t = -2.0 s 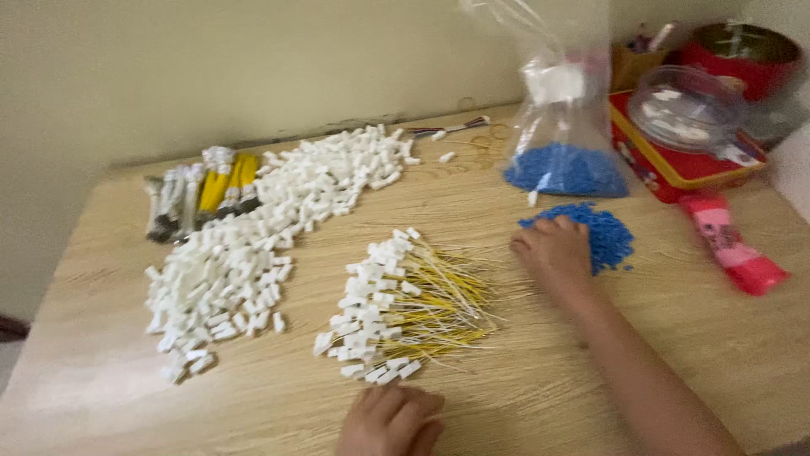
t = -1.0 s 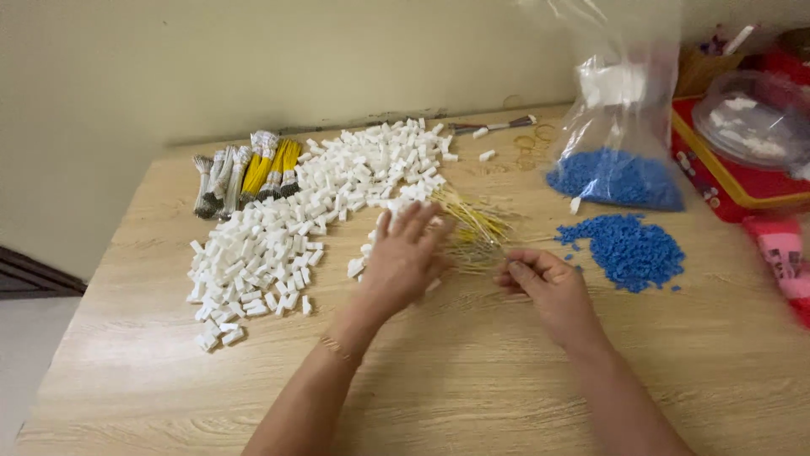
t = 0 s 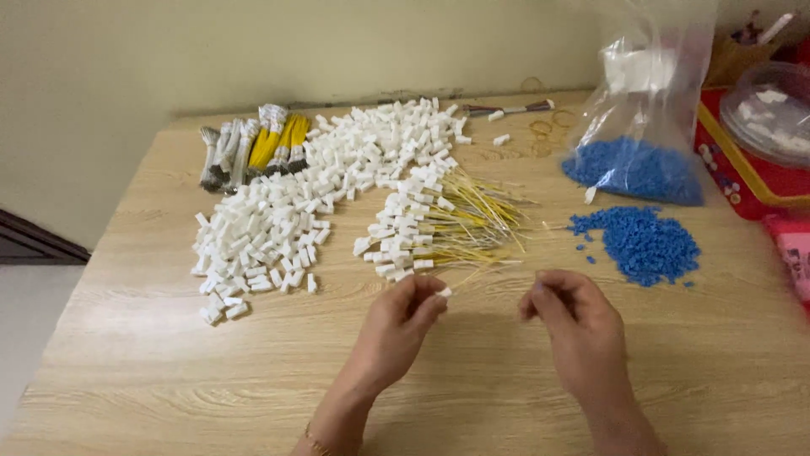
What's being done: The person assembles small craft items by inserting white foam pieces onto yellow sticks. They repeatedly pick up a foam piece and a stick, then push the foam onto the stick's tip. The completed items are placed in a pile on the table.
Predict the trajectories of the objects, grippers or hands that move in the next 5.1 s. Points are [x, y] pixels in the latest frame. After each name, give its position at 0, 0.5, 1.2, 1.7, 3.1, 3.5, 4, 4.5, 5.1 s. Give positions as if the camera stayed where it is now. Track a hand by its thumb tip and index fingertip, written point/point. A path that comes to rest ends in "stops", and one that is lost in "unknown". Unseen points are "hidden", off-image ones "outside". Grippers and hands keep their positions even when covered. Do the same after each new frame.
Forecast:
white connector with two wires: [444, 293] [471, 332] [464, 339] [431, 370] stops
white connector with two wires: hidden hidden hidden hidden [471, 329] [482, 342] [482, 339] [478, 337] [436, 371]
small blue plastic clip: hidden hidden hidden hidden [499, 334] [489, 334] [487, 330] [467, 349] [445, 370]
left hand: [443, 298]/[441, 293] [476, 345]/[487, 325] [463, 346]/[477, 331] [435, 335]/[433, 304] [458, 323]/[478, 318] [479, 351]/[494, 338] [473, 344]/[490, 334] [474, 347]/[486, 329] [433, 359]/[436, 344]
right hand: [538, 293]/[537, 283] [483, 336]/[479, 328] [474, 353]/[463, 334] [607, 264]/[618, 261] [506, 345]/[497, 330] [495, 339]/[486, 329] [496, 342]/[489, 323] [491, 348]/[484, 319] [588, 280]/[587, 264]

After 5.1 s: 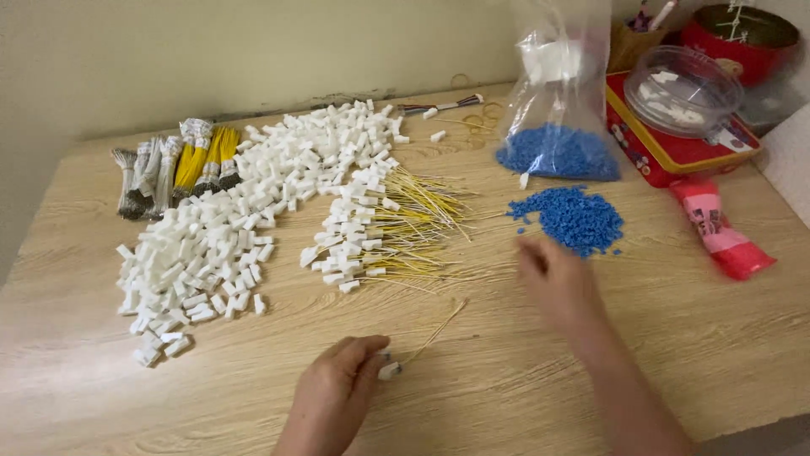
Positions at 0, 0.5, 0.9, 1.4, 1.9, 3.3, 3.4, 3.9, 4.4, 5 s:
white connector with two wires: hidden hidden [349, 295] [421, 325] [429, 329] [359, 349] stops
white connector with two wires: hidden hidden hidden hidden hidden hidden [367, 294] [409, 311] [414, 314] [419, 330]
small blue plastic clip: hidden hidden hidden hidden hidden hidden hidden [450, 307] [429, 314] [427, 320]
left hand: [382, 359]/[384, 343] [347, 301]/[339, 284] [360, 298]/[354, 290] [424, 332]/[433, 317] [433, 339]/[436, 323] [366, 293]/[356, 280] [365, 301]/[357, 292] [398, 315]/[413, 312] [416, 326]/[419, 309] [427, 340]/[423, 325]
right hand: [519, 257]/[517, 243] [507, 235]/[521, 232] [498, 276]/[493, 268] [458, 329]/[449, 322] [449, 330]/[439, 319] [523, 221]/[533, 223] [529, 220]/[539, 224] [454, 318]/[450, 303] [439, 322]/[428, 309] [435, 327]/[426, 312]

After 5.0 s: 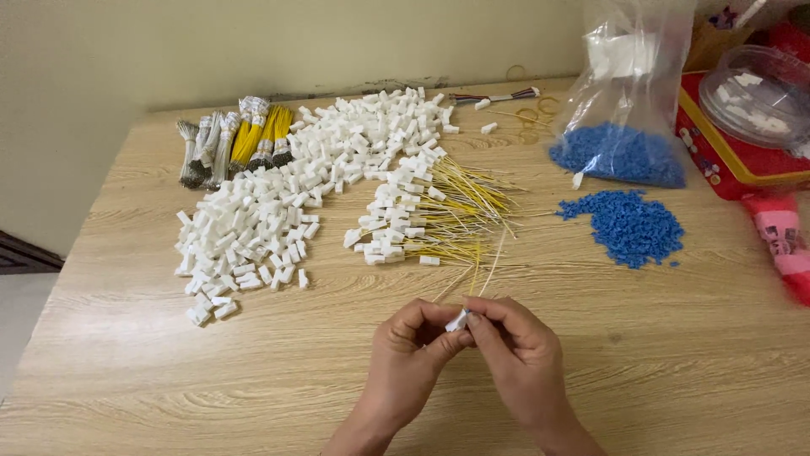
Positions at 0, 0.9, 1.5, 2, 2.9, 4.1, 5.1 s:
white connector with two wires: [457, 322] [424, 325] [421, 345] stops
white connector with two wires: hidden hidden hidden hidden [456, 306] [460, 306] [409, 339]
small blue plastic clip: [467, 313] [434, 324] hidden hidden hidden hidden hidden
left hand: [466, 333]/[463, 317] [426, 332]/[423, 317] [431, 267]/[430, 255] [420, 290]/[426, 278] [458, 317]/[461, 301] [458, 316]/[463, 303] [411, 322]/[408, 301]
right hand: [475, 321]/[467, 305] [562, 232]/[563, 220] [559, 216]/[562, 213] [564, 240]/[567, 237] [472, 307]/[470, 298] [472, 318]/[467, 300] [551, 205]/[551, 193]

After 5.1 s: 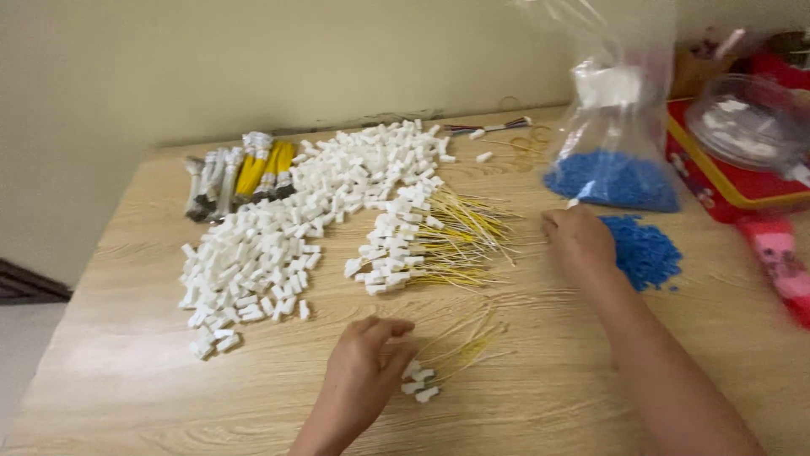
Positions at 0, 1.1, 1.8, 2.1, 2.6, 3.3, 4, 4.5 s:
white connector with two wires: hidden hidden [455, 335] [463, 349] [462, 350] [457, 353] [415, 338] [415, 338]
small blue plastic clip: hidden [518, 324] [465, 341] hidden hidden hidden [427, 339] [427, 339]
left hand: [411, 348]/[407, 326] [421, 232]/[426, 228] [439, 337]/[462, 331] [470, 367]/[475, 344] [463, 363]/[471, 341] [455, 364]/[465, 347] [422, 266]/[422, 261] [419, 266]/[420, 249]
right hand: [546, 226]/[547, 214] [522, 330]/[513, 313] [474, 347]/[467, 331] [475, 349]/[465, 339] [472, 360]/[463, 335] [476, 365]/[461, 343] [699, 314]/[706, 304] [678, 290]/[681, 285]

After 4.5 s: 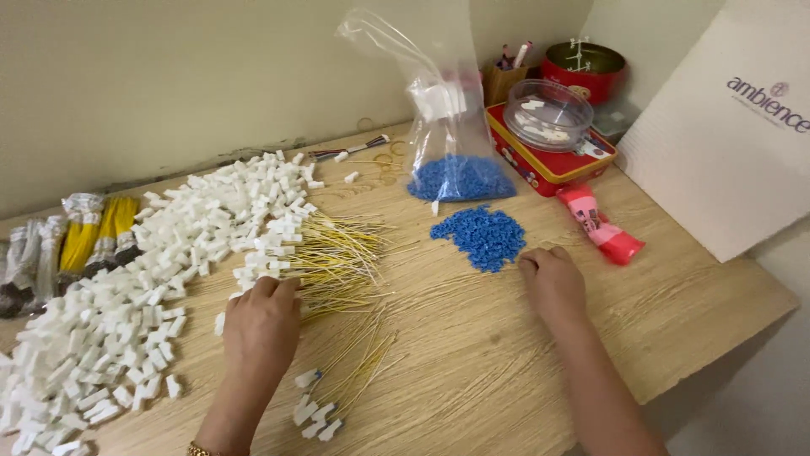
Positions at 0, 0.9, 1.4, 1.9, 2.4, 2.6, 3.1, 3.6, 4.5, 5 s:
white connector with two wires: hidden [339, 358] [354, 376] [352, 377] [353, 374] [327, 389] [328, 408] stops
white connector with two wires: hidden hidden hidden hidden hidden hidden hidden [297, 338] [328, 360] [348, 371]
left hand: [297, 301]/[296, 284] [334, 372]/[336, 349] [360, 389]/[355, 364] [353, 388]/[356, 362] [352, 390]/[355, 364] [331, 400]/[331, 369] [269, 350]/[269, 318] [283, 353]/[284, 333] [316, 364]/[334, 353] [352, 384]/[359, 353]
right hand: [523, 262]/[525, 257] [355, 366]/[347, 356] [362, 374]/[352, 366] [361, 383]/[343, 365] [373, 367]/[359, 352] [467, 290]/[465, 275] [489, 280]/[489, 268] [480, 280]/[497, 279] [372, 365]/[364, 353] [356, 373]/[351, 361]

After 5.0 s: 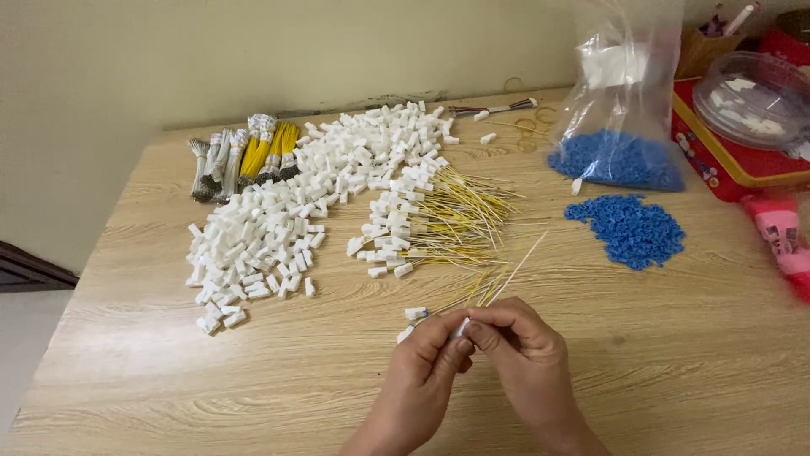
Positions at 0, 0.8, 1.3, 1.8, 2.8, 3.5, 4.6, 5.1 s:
white connector with two wires: [462, 327] [425, 321] [413, 338] [413, 338] [413, 338] [413, 338] hidden hidden
left hand: [467, 340]/[479, 313] [421, 331]/[429, 312] [397, 298]/[395, 263] [409, 288]/[402, 282] [399, 253]/[391, 234] [391, 269]/[385, 260] [451, 324]/[460, 314] [464, 333]/[465, 317]
right hand: [472, 332]/[470, 318] [540, 299]/[542, 283] [628, 275]/[624, 260] [597, 268]/[617, 268] [602, 262]/[632, 274] [580, 290]/[582, 283] [478, 319]/[470, 309] [479, 324]/[475, 316]

